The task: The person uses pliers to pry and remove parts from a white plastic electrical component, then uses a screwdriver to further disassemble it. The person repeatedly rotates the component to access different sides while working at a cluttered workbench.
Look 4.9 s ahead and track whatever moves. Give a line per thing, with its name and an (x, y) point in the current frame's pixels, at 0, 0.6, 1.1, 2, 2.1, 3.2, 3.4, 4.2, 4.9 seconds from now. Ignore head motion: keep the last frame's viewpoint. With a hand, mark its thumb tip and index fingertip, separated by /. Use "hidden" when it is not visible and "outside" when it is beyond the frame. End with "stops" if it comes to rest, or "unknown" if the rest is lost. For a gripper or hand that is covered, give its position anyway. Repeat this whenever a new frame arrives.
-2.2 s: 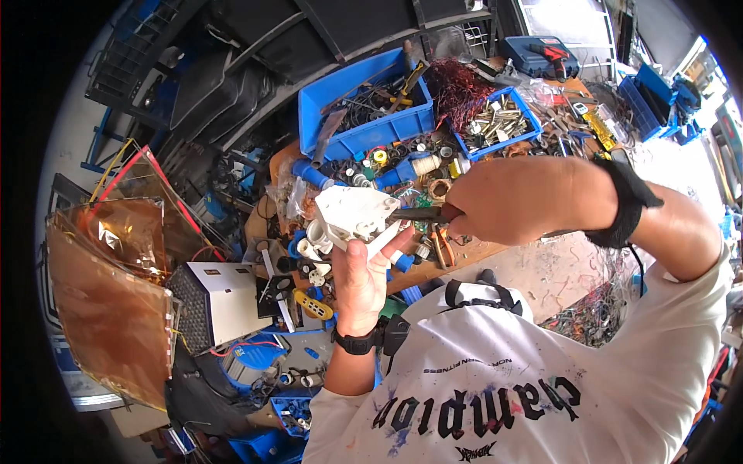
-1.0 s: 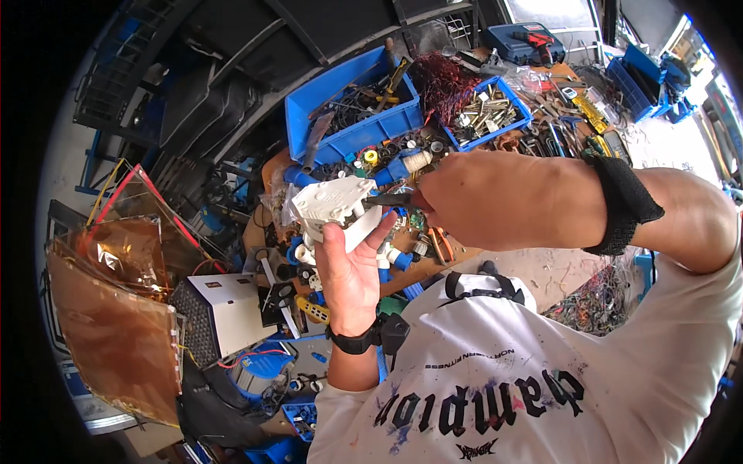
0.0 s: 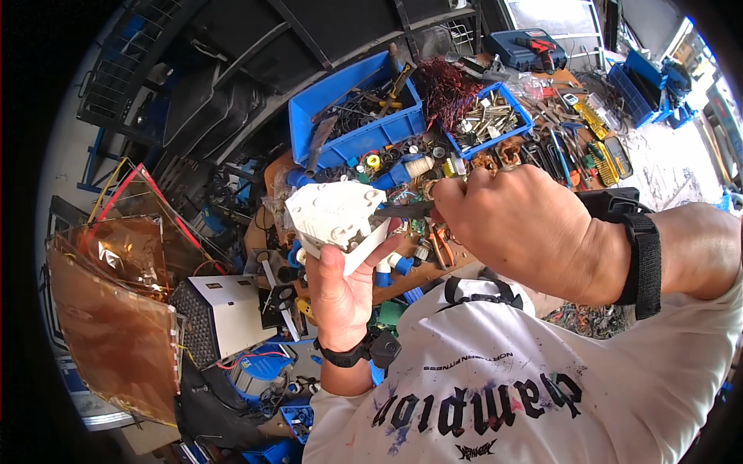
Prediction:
white plastic electrical socket housing: (338, 220) (341, 221) (343, 225) (343, 228) (343, 228) (323, 253) (324, 261) (313, 265) (312, 266)
gray long-nose pliers: (423, 210) (427, 210) (437, 221) (445, 215) (447, 216) (434, 259) (429, 265) (414, 275) (415, 273)
left hand: (319, 251)/(340, 196) (321, 255)/(340, 201) (299, 258)/(331, 191) (299, 269)/(346, 187) (305, 274)/(344, 188) (283, 299)/(322, 214) (280, 305)/(321, 221) (314, 318)/(303, 243) (325, 332)/(292, 237)
right hand: (470, 215)/(475, 201) (469, 233)/(458, 209) (466, 248)/(475, 241) (480, 227)/(488, 211) (480, 230)/(486, 214) (473, 264)/(464, 246) (466, 272)/(459, 254) (460, 285)/(460, 270) (480, 281)/(468, 265)

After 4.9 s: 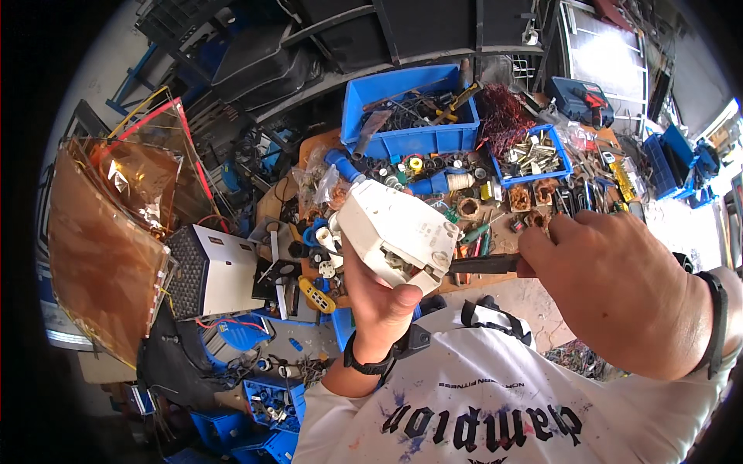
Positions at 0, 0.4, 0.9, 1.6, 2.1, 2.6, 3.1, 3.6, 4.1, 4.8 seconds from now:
white plastic electrical socket housing: (398, 232) (395, 233) (378, 238) (390, 227) (399, 230) (401, 231) (384, 232) (383, 233) (390, 239) (393, 245)
gray long-nose pliers: (503, 263) (495, 261) (492, 255) (486, 276) (485, 252) (478, 249) (461, 263) (451, 264) (458, 280) (448, 277)
left hand: (415, 299)/(367, 200) (432, 297)/(351, 201) (428, 294)/(329, 209) (340, 256)/(388, 194) (329, 235)/(413, 212) (353, 230)/(422, 216) (374, 242)/(395, 215) (409, 257)/(366, 213) (425, 278)/(367, 211) (342, 252)/(374, 222)
right hand: (560, 282)/(553, 266) (549, 283)/(555, 270) (531, 268)/(549, 261) (505, 306)/(510, 291) (513, 264)/(501, 243) (507, 262)/(500, 241) (470, 291)/(482, 283) (447, 287)/(464, 300) (449, 293)/(472, 320) (440, 293)/(455, 290)

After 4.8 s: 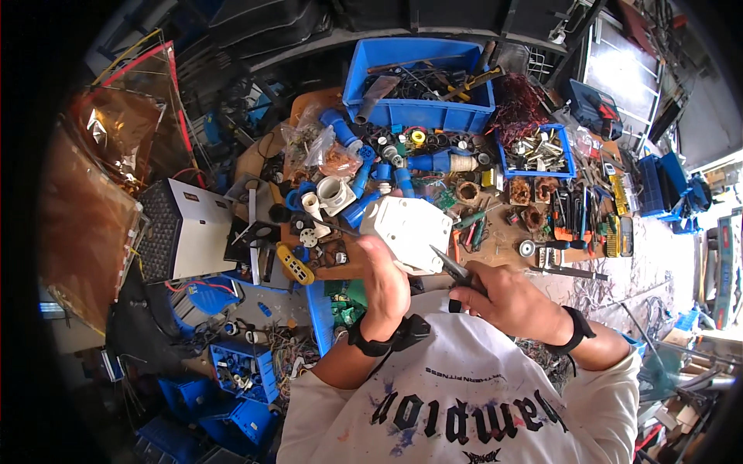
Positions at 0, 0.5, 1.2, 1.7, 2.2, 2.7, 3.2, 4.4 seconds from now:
white plastic electrical socket housing: (409, 234) (405, 240) (369, 213) (379, 211) (385, 213) (385, 215) (378, 199) (361, 188)
gray long-nose pliers: (463, 276) (453, 288) (459, 276) (427, 265) (431, 271) (433, 271) (421, 246) (394, 227)
left hand: (350, 240)/(385, 203) (338, 244)/(392, 204) (307, 211)/(346, 179) (332, 225)/(355, 194) (355, 230)/(358, 186) (365, 233)/(360, 184) (368, 198)/(361, 176) (347, 191)/(353, 177)
right hand: (454, 294)/(467, 289) (443, 308)/(461, 314) (457, 296)/(459, 307) (420, 286)/(435, 300) (422, 290)/(441, 307) (429, 287)/(445, 309) (418, 259)/(425, 274) (385, 238)/(393, 258)

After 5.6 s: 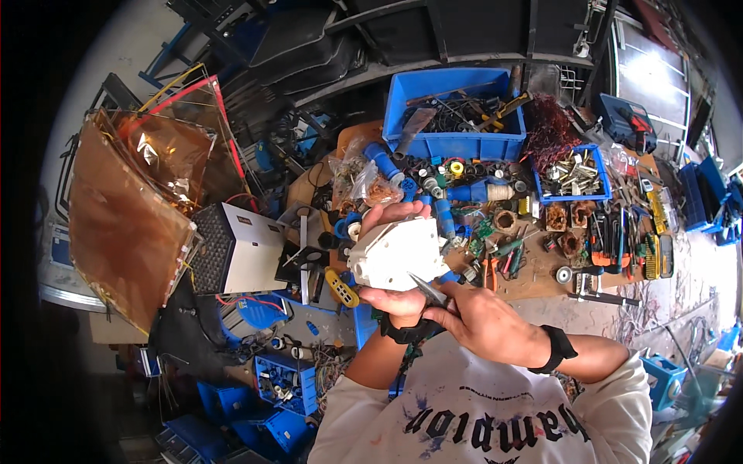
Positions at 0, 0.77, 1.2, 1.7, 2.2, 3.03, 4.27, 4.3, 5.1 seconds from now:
white plastic electrical socket housing: (397, 254) (455, 254) (456, 246) (434, 234) (427, 210) (471, 242) (567, 283) (568, 284) (573, 274)
gray long-nose pliers: (438, 297) (494, 300) (493, 284) (471, 271) (464, 250) (558, 280) (637, 308) (637, 309) (637, 296)
left hand: (349, 303)/(380, 207) (440, 286)/(440, 221) (459, 260)/(437, 218) (430, 231)/(419, 216) (413, 198)/(413, 192) (416, 213)/(489, 208) (529, 239)/(599, 257) (530, 239)/(600, 257) (534, 227)/(602, 240)
right hand: (430, 316)/(439, 295) (486, 317)/(502, 340) (492, 302)/(498, 319) (470, 280)/(476, 301) (464, 267)/(452, 285) (558, 297)/(564, 303) (650, 321)/(627, 347) (650, 320)/(627, 346) (650, 307)/(634, 336)

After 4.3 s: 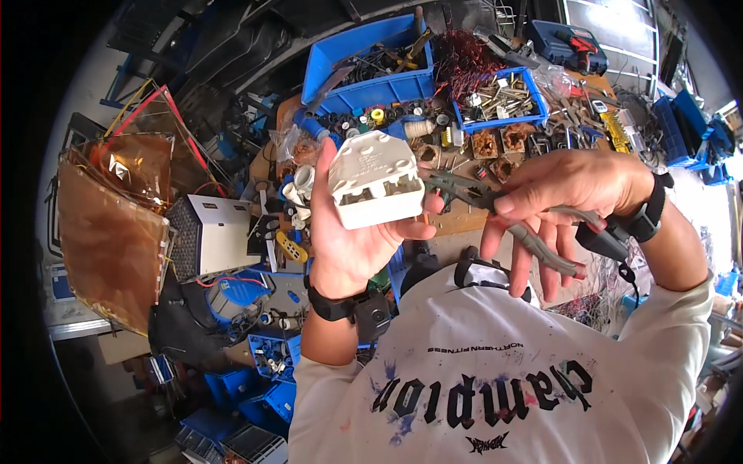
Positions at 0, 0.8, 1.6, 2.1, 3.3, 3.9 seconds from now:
white plastic electrical socket housing: (376, 180) (373, 167) (360, 165) (363, 166) (368, 169) (366, 180)
gray long-nose pliers: (484, 197) (480, 180) (474, 212) (468, 207) (468, 204) (470, 211)
left hand: (319, 144)/(407, 141) (311, 131)/(399, 123) (304, 131)/(391, 126) (296, 135)/(376, 120) (297, 134)/(395, 127) (301, 147)/(375, 121)
right hand: (499, 208)/(499, 255) (494, 189)/(507, 241) (483, 223)/(479, 258) (481, 222)/(476, 259) (481, 216)/(481, 256) (485, 229)/(486, 266)

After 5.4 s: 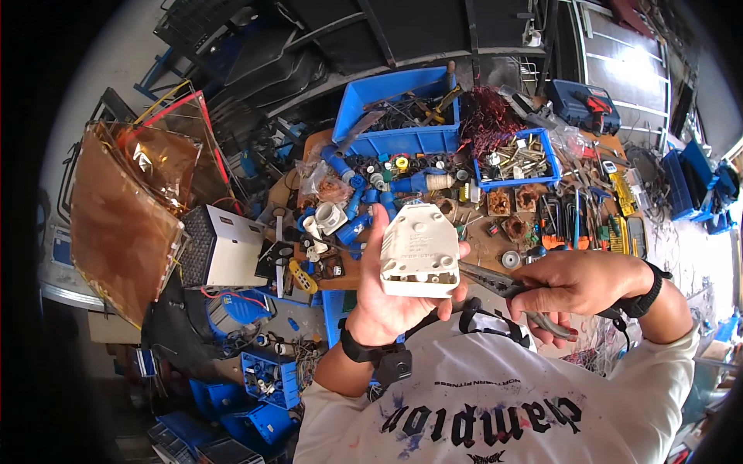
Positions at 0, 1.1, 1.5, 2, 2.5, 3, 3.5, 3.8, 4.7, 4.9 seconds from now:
white plastic electrical socket housing: (419, 251) (416, 242) (408, 233) (388, 237) (338, 226) (308, 231) (304, 232) (302, 229) (308, 219) (312, 221)
gray long-nose pliers: (507, 287) (524, 257) (517, 250) (498, 251) (447, 247) (376, 252) (348, 253) (346, 252) (350, 234) (355, 234)
left hand: (371, 209)/(443, 212) (354, 209)/(437, 211) (331, 211)/(421, 201) (336, 220)/(402, 210) (309, 236)/(355, 208) (291, 248)/(320, 209) (289, 249)/(318, 214) (293, 244)/(316, 213) (305, 223)/(325, 206) (305, 223)/(327, 207)
right hand: (514, 307)/(527, 323) (524, 278)/(537, 275) (521, 271)/(530, 254) (492, 274)/(490, 260) (442, 267)/(438, 248) (408, 267)/(384, 239) (374, 264)/(361, 235) (371, 262)/(366, 241) (376, 246)/(376, 236) (379, 260)/(378, 242)

